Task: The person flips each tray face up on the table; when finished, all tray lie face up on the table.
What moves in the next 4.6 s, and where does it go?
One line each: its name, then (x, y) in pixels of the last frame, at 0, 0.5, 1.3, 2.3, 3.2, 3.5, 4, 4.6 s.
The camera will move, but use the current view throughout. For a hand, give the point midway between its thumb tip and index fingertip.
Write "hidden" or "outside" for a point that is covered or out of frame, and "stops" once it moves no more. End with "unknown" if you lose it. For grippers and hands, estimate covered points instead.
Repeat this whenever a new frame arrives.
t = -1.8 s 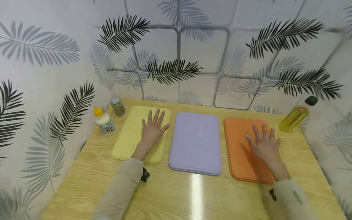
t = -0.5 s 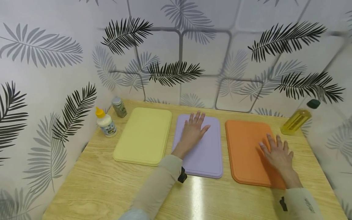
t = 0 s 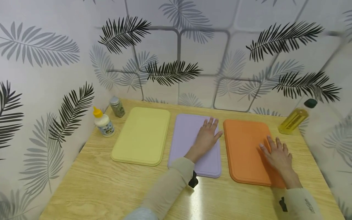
orange plastic tray: (251, 152) (251, 152) (251, 152) (253, 152) (256, 150) (257, 149) (258, 147) (261, 144)
left hand: (218, 124) (229, 131) (232, 143) (230, 147) (230, 146) (230, 146) (231, 152) (239, 163)
right hand: (258, 137) (257, 138) (257, 140) (266, 138) unknown

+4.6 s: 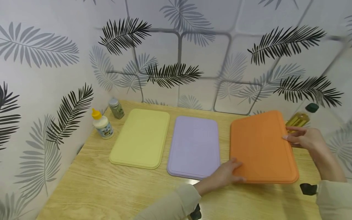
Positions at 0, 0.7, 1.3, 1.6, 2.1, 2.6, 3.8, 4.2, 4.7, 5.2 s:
orange plastic tray: (262, 148) (263, 145) (260, 139) (256, 137) (253, 139) (250, 140) (244, 145) (244, 147) (247, 154) (255, 157)
left hand: (239, 166) (243, 167) (248, 163) (251, 156) (249, 145) (246, 144) (231, 152) (228, 150) (225, 145) (227, 147)
right hand: (275, 130) (274, 121) (261, 114) (255, 113) (248, 113) (240, 115) (258, 147) (257, 154) (260, 161) (272, 162)

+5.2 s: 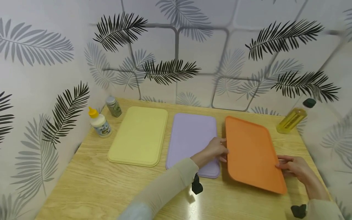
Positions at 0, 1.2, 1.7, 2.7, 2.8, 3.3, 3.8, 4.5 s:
left hand: (225, 143) (226, 148) (219, 142) (179, 134) stops
right hand: (270, 158) (274, 152) (275, 148) (217, 136) (214, 136) (209, 139) (210, 137) (215, 134)

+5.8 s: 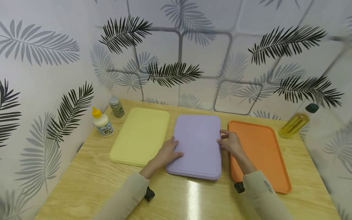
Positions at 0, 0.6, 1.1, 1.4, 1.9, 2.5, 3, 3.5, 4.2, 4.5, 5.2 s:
lavender plastic tray: (196, 146) (200, 146) (202, 144) (204, 144) (204, 142) (204, 139) (203, 135) (202, 132) (202, 131) (202, 131) (202, 134)
left hand: (181, 145) (184, 159) (185, 160) (186, 161) (187, 161) (188, 161) (191, 159) (194, 158) (198, 149) (199, 145) (196, 139)
right hand: (217, 133) (220, 132) (221, 129) (222, 127) (221, 122) (218, 116) (213, 110) (208, 107) (203, 105) (201, 105) (196, 106)

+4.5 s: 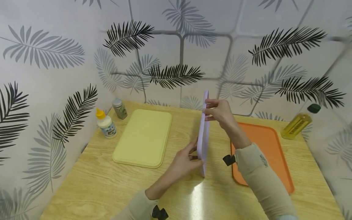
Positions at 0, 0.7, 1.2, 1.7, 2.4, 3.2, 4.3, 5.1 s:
lavender plastic tray: (203, 131) (203, 134) (203, 137) (199, 139) (197, 140) (199, 146) stops
left hand: (200, 145) (197, 139) (191, 139) (179, 143) (173, 143) (175, 136) (177, 134) (178, 134)
right hand: (203, 106) (198, 107) (193, 109) (216, 127) (217, 143) (222, 146) stops

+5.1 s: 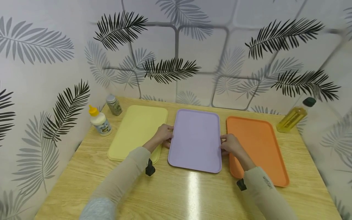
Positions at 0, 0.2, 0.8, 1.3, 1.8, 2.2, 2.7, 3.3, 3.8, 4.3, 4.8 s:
left hand: (174, 130) (174, 130) (170, 127) (138, 122) (134, 127) (133, 128) stops
right hand: (218, 139) (218, 139) (220, 135) (196, 129) (170, 129) (160, 130) (158, 131) (160, 132) (159, 132) (161, 130) (165, 128)

